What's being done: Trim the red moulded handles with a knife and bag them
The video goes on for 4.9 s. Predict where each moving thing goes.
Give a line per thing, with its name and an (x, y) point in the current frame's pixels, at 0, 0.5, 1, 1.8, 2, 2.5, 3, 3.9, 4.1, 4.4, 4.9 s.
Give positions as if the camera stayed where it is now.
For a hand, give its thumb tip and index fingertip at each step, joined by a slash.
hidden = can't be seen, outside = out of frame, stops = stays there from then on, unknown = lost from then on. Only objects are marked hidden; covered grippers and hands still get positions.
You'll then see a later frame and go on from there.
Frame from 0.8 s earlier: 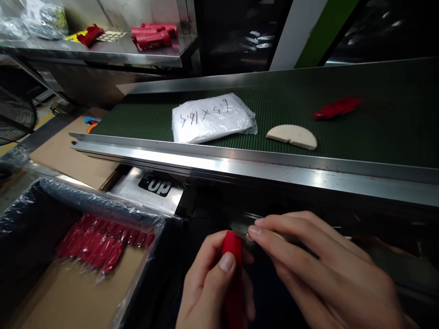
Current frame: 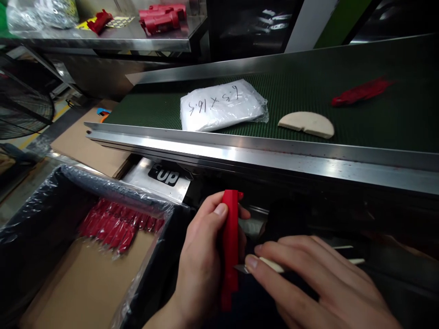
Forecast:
red moulded handle: (230, 249) (225, 246) (235, 256) (237, 257) (236, 257) (235, 263) (240, 266) (242, 272) (247, 272) (245, 286) (236, 286)
cream-handled trimming knife: (292, 267) (326, 236) (308, 223) (312, 223) (315, 222) (304, 227) (319, 218) (320, 225) (322, 224) (361, 212) (304, 234)
left hand: (223, 203)/(240, 202) (244, 209)/(236, 207) (269, 244)/(250, 230) (271, 241)/(251, 230) (269, 242)/(249, 229) (257, 238)/(267, 245) (259, 246)/(271, 243) (247, 233)/(270, 245) (248, 234)/(269, 246) (244, 242)/(268, 257) (239, 234)/(266, 247)
right hand: (279, 277)/(249, 270) (316, 249)/(290, 231) (298, 239)/(268, 222) (302, 241)/(271, 223) (300, 239)/(271, 221) (298, 237)/(272, 225) (305, 233)/(282, 217) (299, 235)/(274, 231) (304, 239)/(276, 230) (326, 226)/(335, 204) (296, 247)/(279, 230)

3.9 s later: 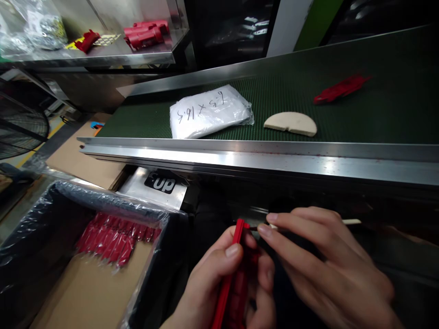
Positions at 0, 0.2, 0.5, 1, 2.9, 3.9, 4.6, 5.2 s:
red moulded handle: (233, 279) (238, 279) (239, 293) (228, 294) (282, 87) (295, 93) stops
red moulded handle: (340, 90) (340, 90) (340, 90) (340, 90) (340, 90) hidden (232, 290) (228, 289)
cream-handled trimming knife: (302, 226) (304, 225) (337, 210) (290, 235) hidden (281, 227) (272, 250) (276, 262)
left hand: (234, 239)/(255, 250) (235, 239)/(256, 250) (236, 247)/(258, 261) (228, 240)/(253, 252) (360, 81)/(351, 69) unknown
right hand: (286, 236)/(259, 234) (291, 240)/(262, 234) (312, 225)/(310, 205) (285, 249)/(265, 233) unknown

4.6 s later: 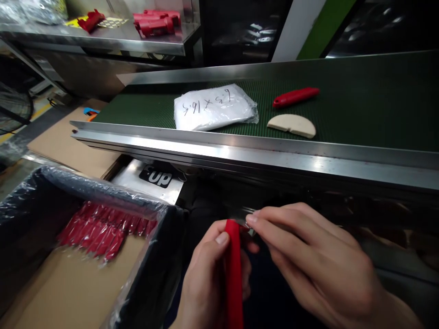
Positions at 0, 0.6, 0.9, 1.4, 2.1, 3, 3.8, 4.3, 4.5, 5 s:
red moulded handle: (233, 274) (229, 274) (225, 266) (222, 250) (220, 245) (235, 271) (241, 275) (243, 288) (245, 296) (244, 298)
cream-handled trimming knife: (278, 232) (281, 243) (284, 256) (282, 276) (303, 272) (314, 226) (303, 242) (314, 242) (311, 239) (307, 237)
left hand: (226, 230)/(249, 232) (224, 225)/(242, 230) (220, 218)/(238, 221) (216, 206)/(233, 206) (218, 205)/(226, 203) (275, 263)/(258, 259) (273, 261)/(270, 259) (249, 255)/(286, 269) (249, 253)/outside (243, 263)/(247, 266)
right hand: (274, 240)/(250, 222) (272, 253)/(245, 235) (267, 268)/(241, 254) (260, 282)/(239, 280) (284, 278)/(262, 261) (292, 236)/(272, 221) (294, 256)/(272, 242) (307, 250)/(289, 238) (295, 259)/(278, 252) (296, 261)/(274, 252)

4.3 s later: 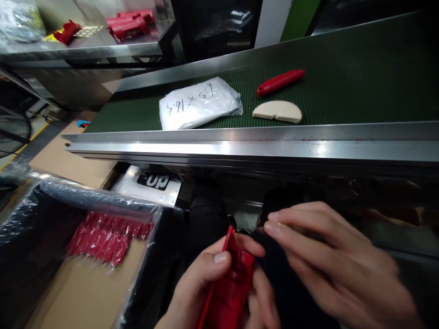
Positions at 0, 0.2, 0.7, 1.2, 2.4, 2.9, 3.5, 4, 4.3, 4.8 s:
red moulded handle: (228, 283) (232, 291) (232, 293) (253, 309) (213, 231) (201, 234) (207, 233) (224, 214) (228, 204) (236, 205)
cream-handled trimming knife: (298, 230) (294, 228) (291, 226) (314, 216) (274, 268) (364, 138) (353, 106) stops
left hand: (228, 251)/(264, 262) (231, 248)/outside (228, 258)/(230, 261) (256, 283)/outside (199, 196)/(221, 183) (192, 195)/(205, 185) (197, 205)/(200, 206) (200, 199)/(209, 199) (207, 208)/(206, 200) (211, 208)/(212, 206)
right hand: (291, 240)/(269, 229) (278, 250)/(257, 244) (279, 252)/(255, 245) (297, 225)/(276, 215) (251, 276)/(229, 274) (335, 156)/(319, 129) (237, 251)/(213, 229) (248, 241)/(233, 221) (254, 222)/(252, 197) (266, 205)/(258, 192)

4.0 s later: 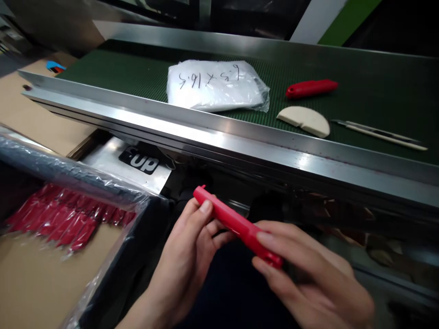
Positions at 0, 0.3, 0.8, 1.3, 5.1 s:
red moulded handle: (237, 226) (241, 213) (253, 217) (265, 231) hidden
left hand: (210, 202)/(218, 202) (217, 215)/(215, 204) (225, 217)/(222, 212) (224, 222)/(239, 228) unknown
right hand: (260, 261)/(255, 240) (266, 239)/(272, 211) (286, 223)/(280, 207) (306, 242)/(290, 229) (229, 250)/(225, 261)

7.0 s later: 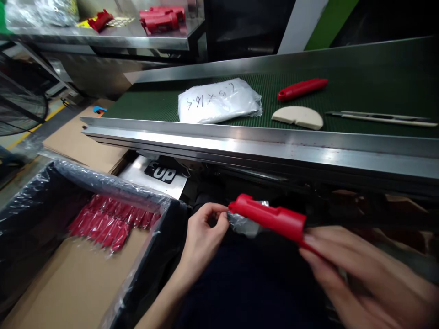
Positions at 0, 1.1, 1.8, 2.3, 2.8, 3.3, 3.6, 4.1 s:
red moulded handle: (270, 218) (243, 250) (268, 237) (288, 226) (285, 222) (265, 227) (260, 223) (257, 226)
small clear plastic bag: (245, 222) (239, 220) (242, 218) (242, 223) (239, 217) (234, 218) (241, 221) (237, 228)
left hand: (226, 212)/(229, 212) (220, 203)/(222, 211) (234, 211)/(227, 205) (231, 210)/(230, 211) (235, 212)/(222, 204) (230, 211)/(222, 201) (236, 218)/(228, 203) (228, 213)/(226, 204)
right hand: (306, 264)/(297, 248) (271, 267)/(253, 262) unknown

